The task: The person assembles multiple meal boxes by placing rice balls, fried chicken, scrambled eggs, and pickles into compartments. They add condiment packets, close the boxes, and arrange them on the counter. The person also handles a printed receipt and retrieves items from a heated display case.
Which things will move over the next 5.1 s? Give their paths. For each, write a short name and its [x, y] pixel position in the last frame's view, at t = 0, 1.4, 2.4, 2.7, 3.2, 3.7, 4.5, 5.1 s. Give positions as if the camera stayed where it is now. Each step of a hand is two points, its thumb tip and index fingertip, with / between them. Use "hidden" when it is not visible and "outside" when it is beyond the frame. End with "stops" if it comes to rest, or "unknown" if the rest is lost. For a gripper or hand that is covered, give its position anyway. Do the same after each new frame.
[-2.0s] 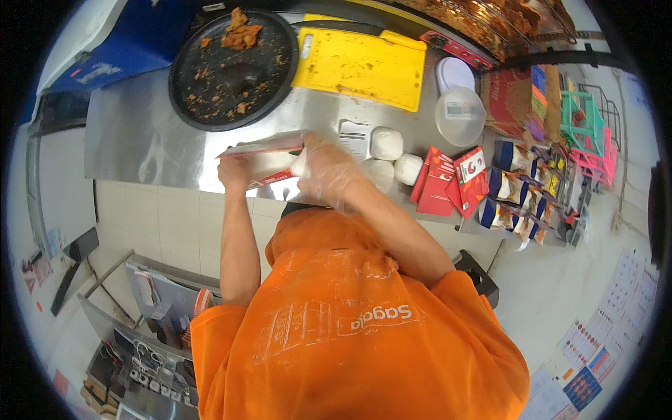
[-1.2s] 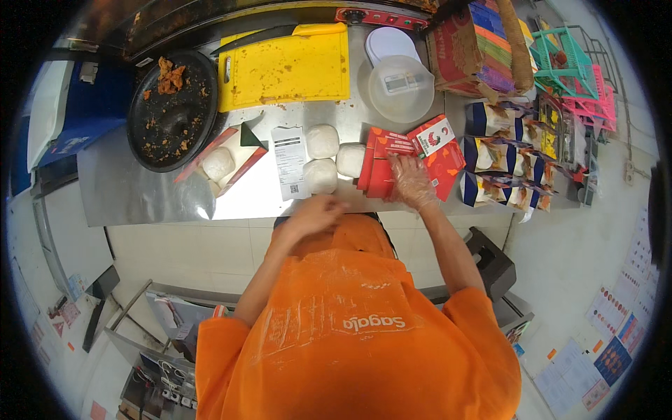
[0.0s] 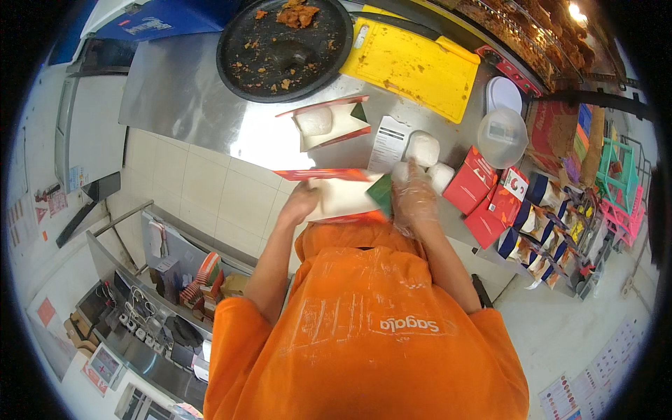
red paper meal box: [338, 196] [338, 151] stops
red paper meal box: [470, 181] [460, 196] [439, 166] [448, 167] [479, 158] stops
red paper meal box: [509, 194] [509, 194] [509, 194] [509, 194] [520, 189] [504, 217] [385, 190] [455, 181]
wrapped white rice ball: [403, 173] [334, 155] stops
wrapped white rice ball: [440, 177] [440, 177] [467, 229] [453, 170] hidden hidden hidden hidden
wrapped white rice ball: [422, 149] [422, 149] [422, 149] [422, 149] [422, 149] [422, 149] [446, 228] [443, 176]
left hand: [320, 189]/[317, 180] [443, 179]/[443, 189] [413, 152]/[405, 143] [433, 145]/[427, 132] [451, 201]/[450, 188] [480, 202]/[484, 170] [344, 210]/[339, 188] [416, 175]/[415, 150]
right hand: [402, 184]/[411, 165] [448, 210]/[444, 199] [462, 236]/[464, 205] [462, 198]/[470, 186] [510, 204]/[517, 196] [517, 255]/[513, 249] [441, 228]/[439, 211] [466, 240]/[487, 221]

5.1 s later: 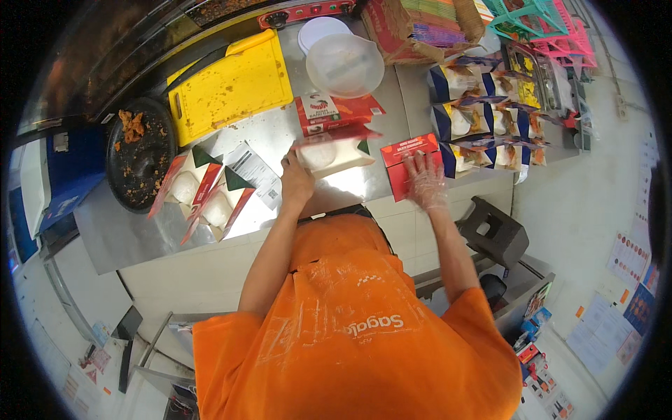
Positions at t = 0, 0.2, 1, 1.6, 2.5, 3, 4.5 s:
red paper meal box: [410, 165] [416, 168] [217, 257] [274, 220] outside outside hidden
sliding glass display door: hidden hidden hidden [68, 58] [68, 58] [68, 58] [66, 72]
left hand: [304, 169]/[289, 149] [305, 177]/[289, 167] [228, 273]/[229, 254] [248, 201]/[243, 178] [300, 175]/[296, 151] [262, 250]/[261, 241] [102, 68]/[97, 52]
right hand: [404, 189]/[411, 157] [415, 189]/[413, 166] [259, 278]/[264, 267] [303, 210]/[315, 173] outside unknown

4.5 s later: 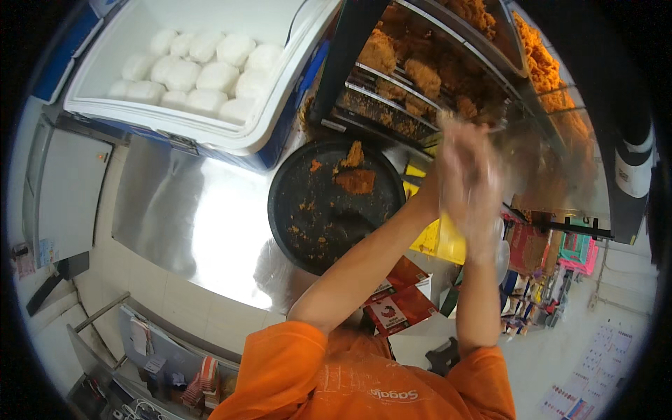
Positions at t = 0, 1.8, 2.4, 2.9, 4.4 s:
black stone pestle: [348, 226] [348, 226] [348, 226] [334, 242] [271, 272]
sliding glass display door: [520, 163] [538, 196] stops
left hand: [482, 167]/[480, 129] [243, 274]/[243, 274] [350, 235]/[350, 215] [335, 266]/[316, 238] [277, 285]/[255, 266]
right hand: [451, 153]/[451, 133] [448, 63]/[470, 65] [390, 201]/[397, 195] [463, 69]/[479, 69] [483, 100]/[503, 99]

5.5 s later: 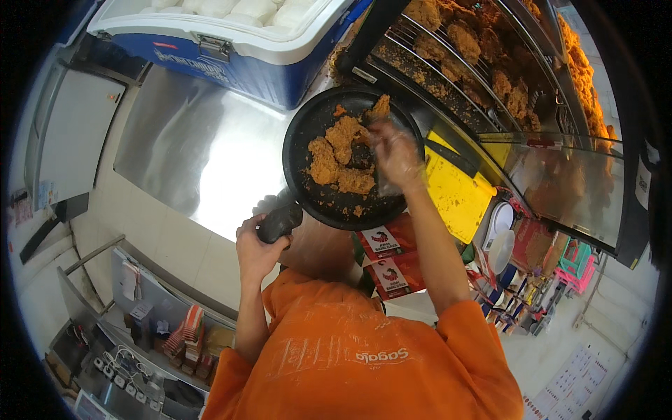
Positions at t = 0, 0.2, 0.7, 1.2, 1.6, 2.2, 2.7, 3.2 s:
black stone pestle: [278, 223] [286, 228] [350, 231] [306, 180] [332, 132] [368, 126] [359, 174] [404, 136]
left hand: [286, 236]/[263, 217] [291, 236]/[268, 214] [344, 220]/[342, 184] [210, 163]/[205, 156] [218, 170]/[214, 166] [213, 171]/[210, 169] stops
right hand: [365, 149]/[366, 129] [383, 139]/[387, 114] [342, 218]/[346, 177] [338, 172]/[340, 149] [357, 140]/[363, 118] [387, 141]/[394, 121] [381, 189]/[387, 173] [411, 152]/[418, 136]

